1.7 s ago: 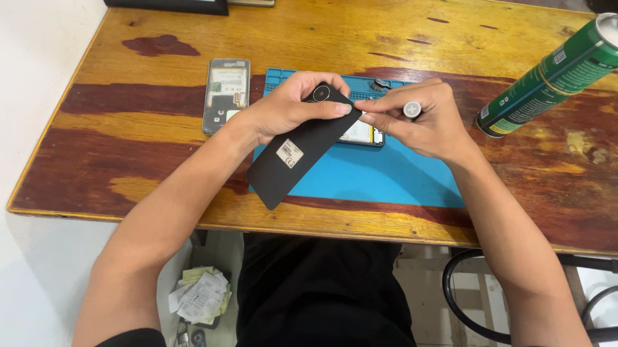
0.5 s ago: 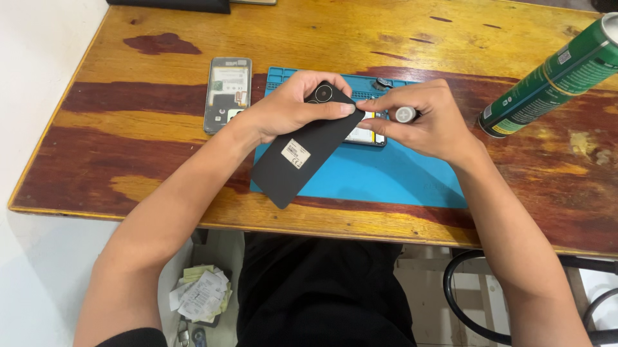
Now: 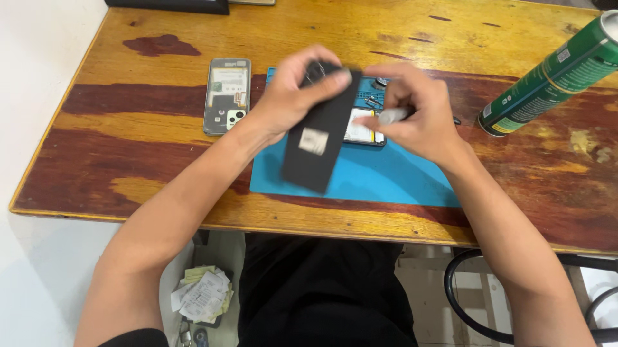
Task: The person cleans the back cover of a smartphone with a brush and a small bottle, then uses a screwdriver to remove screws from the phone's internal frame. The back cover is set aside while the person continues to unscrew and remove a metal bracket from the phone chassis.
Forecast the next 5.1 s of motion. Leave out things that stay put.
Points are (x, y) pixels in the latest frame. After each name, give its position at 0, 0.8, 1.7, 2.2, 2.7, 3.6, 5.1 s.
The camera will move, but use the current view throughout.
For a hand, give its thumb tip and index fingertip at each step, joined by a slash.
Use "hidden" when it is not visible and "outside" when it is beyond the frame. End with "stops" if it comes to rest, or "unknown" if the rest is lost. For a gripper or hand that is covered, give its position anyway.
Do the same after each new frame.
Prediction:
dark phone back cover: (319, 130) (331, 90) (327, 101) (329, 88) (326, 75) (355, 92) (335, 62)
silver precision screwdriver: (394, 116) (423, 101) (411, 100) (411, 94) (427, 90) (436, 147) (436, 147)
black cleaning brush: hidden hidden hidden hidden hidden (421, 44) (370, 76)
left hand: (345, 81)/(340, 72) (351, 100)/(351, 92) (352, 109)/(356, 106) (336, 88)/(330, 78) (286, 42)/(271, 25) (319, 88)/(318, 70) (316, 65)/(315, 55)
right hand: (361, 118)/(370, 84) (366, 101)/(366, 100) (365, 110)/(372, 112) (369, 101)/(375, 102) (403, 101)/(415, 98) (424, 56)/(429, 52) (380, 91)/(364, 62)

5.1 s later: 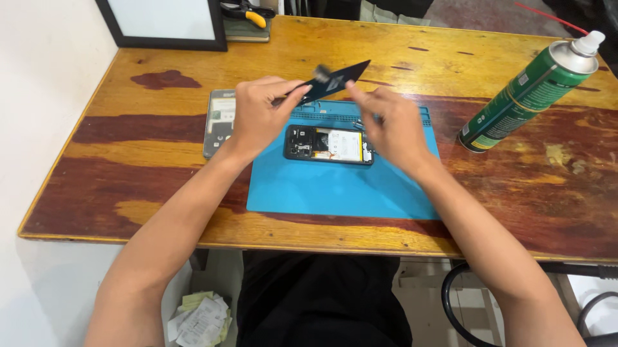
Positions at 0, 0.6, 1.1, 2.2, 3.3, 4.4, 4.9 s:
dark phone back cover: (323, 85) (316, 86) (315, 86) (317, 65) (308, 107) (296, 92) (285, 82)
black cleaning brush: (355, 96) (377, 80) (376, 83) (404, 69) (366, 91) (346, 116) (337, 146)
left hand: (306, 88)/(305, 79) (305, 88)/(304, 81) (305, 89)/(306, 82) (279, 60)/(277, 56) (314, 91)/(320, 88) (299, 71)/(306, 76) (281, 60)/(298, 63)
right hand: (365, 109)/(349, 84) (381, 94)/(368, 70) (380, 97)/(366, 74) (402, 77)/(401, 59) (367, 95)/(361, 101) (346, 127)/(346, 131) (340, 152)/(339, 147)

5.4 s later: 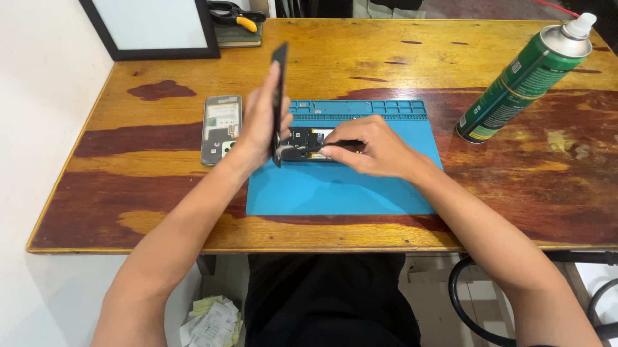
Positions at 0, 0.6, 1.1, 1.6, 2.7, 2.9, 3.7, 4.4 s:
dark phone back cover: (279, 104) (275, 108) (241, 103) (237, 106) (249, 108) (249, 110) (239, 98) (278, 93)
black cleaning brush: (323, 146) (308, 155) (310, 161) (302, 159) (301, 159) (303, 160) (346, 145) (334, 108)
left hand: (274, 66)/(279, 100) (270, 77)/(288, 106) (197, 64)/(258, 93) (199, 76)/(250, 98) (220, 75)/(264, 105) (222, 79)/(266, 101) (211, 67)/(252, 94) (264, 75)/(277, 75)
right hand: (326, 151)/(328, 145) (308, 162)/(310, 155) (311, 168)/(316, 160) (301, 167)/(308, 163) (302, 167)/(314, 161) (302, 169)/(314, 163) (314, 141)/(329, 139) (331, 110)/(343, 117)

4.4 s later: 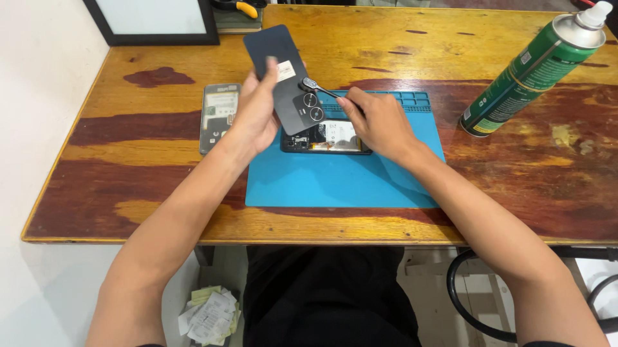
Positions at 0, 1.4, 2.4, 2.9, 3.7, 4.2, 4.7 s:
dark phone back cover: (284, 80) (284, 70) (273, 62) (269, 60) (304, 91) (313, 136) (316, 125)
silver precision screwdriver: (401, 140) (401, 140) (401, 140) (401, 140) (401, 140) (395, 140) (388, 131)
black cleaning brush: (341, 97) (363, 107) (355, 83) (386, 81) (362, 117) (369, 113) (369, 113)
left hand: (270, 61)/(283, 61) (286, 56)/(293, 60) (271, 51)/(286, 49) (274, 48)/(278, 46) (284, 97)/(321, 60) (325, 166)/(326, 123) (323, 147)/(304, 104)
right hand: (338, 100)/(350, 107) (360, 115)/(371, 112) (358, 87)/(368, 87) (394, 84)/(402, 83) (369, 114)/(378, 100) (390, 134)/(393, 116) (389, 144)/(383, 117)

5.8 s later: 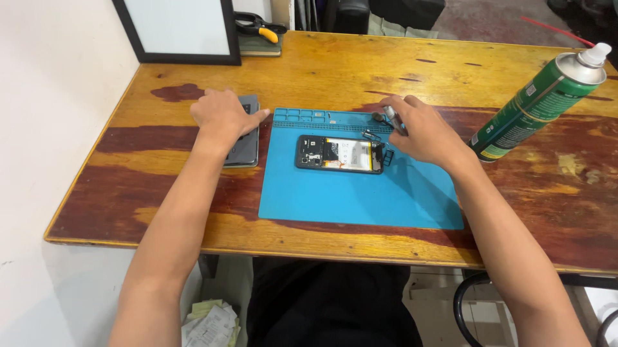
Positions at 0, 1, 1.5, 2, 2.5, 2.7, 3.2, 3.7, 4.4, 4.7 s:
silver precision screwdriver: (395, 120) (380, 111) (368, 119) (366, 120) (366, 122) (366, 122) (365, 120) (369, 120) stops
opened smartphone with exposed battery: (339, 154) (340, 154) (325, 162) stops
left hand: (268, 115)/(229, 111) (330, 178)/(328, 135) (316, 186)/(313, 146) (315, 187)/(313, 146) (314, 186)/(314, 145) (315, 186)/(314, 145) (314, 186)/(313, 145) (315, 186)/(314, 145) (317, 186)/(314, 144) (319, 160)/(311, 133)
right hand: (395, 136)/(383, 105) (377, 116)/(378, 84) (366, 123)/(369, 97) (364, 123)/(368, 96) (358, 121)/(375, 99) (356, 118)/(372, 97) (368, 126)/(374, 99) stops

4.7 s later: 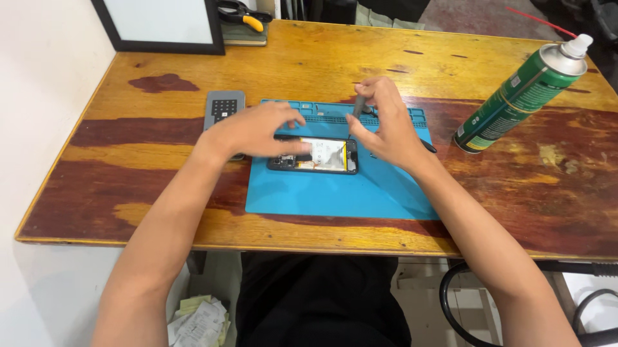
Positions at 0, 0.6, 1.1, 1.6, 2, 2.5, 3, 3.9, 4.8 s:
silver precision screwdriver: (358, 108) (364, 103) (362, 138) (353, 138) (356, 140) (364, 107) (356, 115) stops
left hand: (307, 153)/(299, 126) (321, 150)/(318, 138) (322, 159)/(321, 146) (324, 160)/(323, 147) (323, 179)/(325, 150) (319, 184)/(324, 150) stops
right hand: (352, 117)/(361, 93) (359, 104)/(369, 78) (352, 147)/(353, 141) (351, 145)/(353, 137) (349, 145)/(355, 142) (358, 104)/(368, 78) (350, 112)/(361, 94) stops

